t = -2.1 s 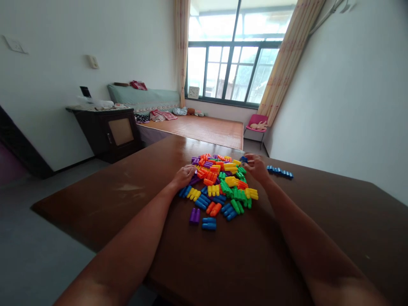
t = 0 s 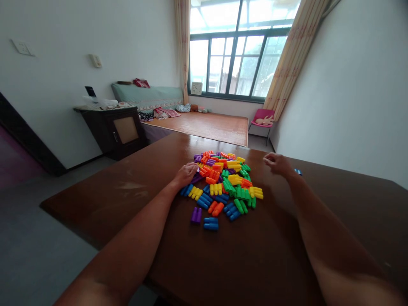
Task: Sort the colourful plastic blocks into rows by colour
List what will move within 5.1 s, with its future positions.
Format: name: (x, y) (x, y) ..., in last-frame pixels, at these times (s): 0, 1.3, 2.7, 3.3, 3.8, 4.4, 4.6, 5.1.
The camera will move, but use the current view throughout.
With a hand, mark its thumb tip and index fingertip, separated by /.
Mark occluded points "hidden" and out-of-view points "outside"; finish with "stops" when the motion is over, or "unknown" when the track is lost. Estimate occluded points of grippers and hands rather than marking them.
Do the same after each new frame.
blue plastic block: hidden hidden hidden (260, 156) (291, 166) (289, 165) stops
left hand: (197, 166)/(200, 168) (207, 170)/(209, 167) (195, 167)/(200, 162) (194, 167)/(199, 165) stops
right hand: (262, 161)/(263, 163) (220, 178)/(217, 168) (237, 165)/(234, 162) (259, 159)/(260, 154) (290, 167)/(289, 163) (278, 158)/(276, 156) (258, 163)/(256, 164) (236, 171)/(233, 164)

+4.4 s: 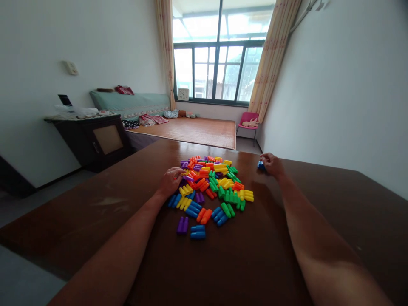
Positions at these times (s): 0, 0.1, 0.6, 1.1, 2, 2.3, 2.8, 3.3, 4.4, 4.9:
yellow plastic block: (221, 168) (221, 168) (221, 168) (221, 168) (261, 178) stops
yellow plastic block: (226, 183) (226, 183) (226, 183) (226, 183) (226, 183) (226, 183) (223, 181) hidden (270, 173) (272, 175)
left hand: (181, 175)/(186, 174) (181, 175)/(185, 174) (181, 176)/(186, 175) (186, 174)/(190, 171) (193, 177)/(193, 171) (188, 176)/(192, 173) (186, 176)/(190, 175) (183, 175)/(187, 174) (181, 174)/(186, 171) (180, 173)/(185, 171)
right hand: (262, 159)/(259, 157) (243, 166)/(242, 166) (223, 175)/(220, 169) (226, 167)/(222, 163) (260, 174)/(261, 172) (261, 180)/(259, 175) (227, 189)/(219, 180) (234, 160)/(235, 161) (272, 179)/(275, 172) (279, 179)/(277, 170)

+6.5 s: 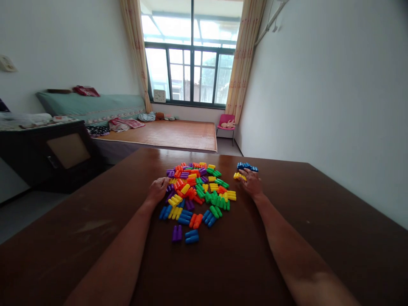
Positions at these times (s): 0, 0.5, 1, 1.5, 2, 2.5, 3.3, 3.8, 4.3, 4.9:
yellow plastic block: (230, 196) (230, 196) (230, 196) (231, 196) (241, 187) (247, 183) (239, 180) stops
yellow plastic block: (214, 187) (214, 187) (214, 187) (214, 187) (214, 187) (214, 187) (214, 186) (220, 187) (230, 183) (242, 179)
right hand: (240, 177)/(240, 170) (244, 177)/(241, 173) (251, 180)/(249, 174) (229, 192)/(228, 190) (241, 188)/(241, 183) (249, 180)/(252, 180) (219, 185)/(214, 181) (221, 183)/(219, 182) unknown

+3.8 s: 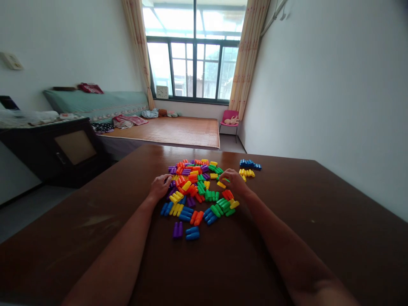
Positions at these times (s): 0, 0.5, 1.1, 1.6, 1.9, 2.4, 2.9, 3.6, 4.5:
yellow plastic block: (221, 184) (232, 181) (244, 177) (242, 175) stops
yellow plastic block: (186, 185) (186, 185) (186, 185) (186, 185) (190, 189) (195, 188) (206, 183) (210, 181) (213, 184)
left hand: (171, 178)/(172, 177) (171, 178)/(172, 177) (171, 178)/(172, 177) (174, 179)/(175, 177) (180, 181)/(183, 181) stops

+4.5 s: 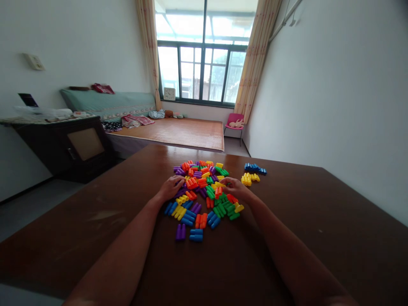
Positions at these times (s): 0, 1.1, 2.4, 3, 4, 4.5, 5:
yellow plastic block: (218, 185) (256, 170) (251, 175) stops
blue plastic block: (190, 215) (190, 215) (190, 215) (192, 202) (274, 171) (262, 170) (262, 171)
right hand: (221, 189)/(221, 185) (256, 169)/(258, 169) (196, 198)/(192, 199) (190, 208)/(190, 199) (270, 173)/(273, 172) (267, 171)/(263, 167) (202, 213)/(196, 210)

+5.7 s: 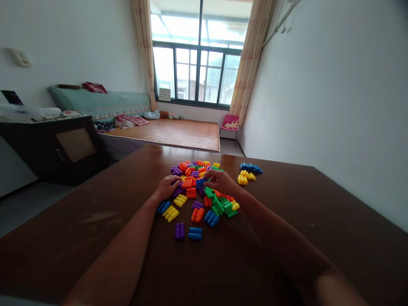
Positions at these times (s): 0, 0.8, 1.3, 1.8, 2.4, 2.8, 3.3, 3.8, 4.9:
blue plastic block: (200, 183) (267, 176) (264, 172) stops
blue plastic block: (212, 218) (212, 218) (212, 218) (211, 219) (232, 168) (269, 169) (263, 168) stops
blue plastic block: (195, 233) (195, 233) (195, 233) (195, 233) (195, 233) (195, 233) (195, 233) (194, 226) (265, 168)
right hand: (206, 184)/(206, 180) (266, 177)/(266, 175) (267, 174)/(269, 167) (214, 218)/(207, 215) (238, 171)/(237, 168) (271, 170)/(274, 171) (263, 160)/(263, 161) (198, 237)/(190, 226) (265, 166)/(268, 168)

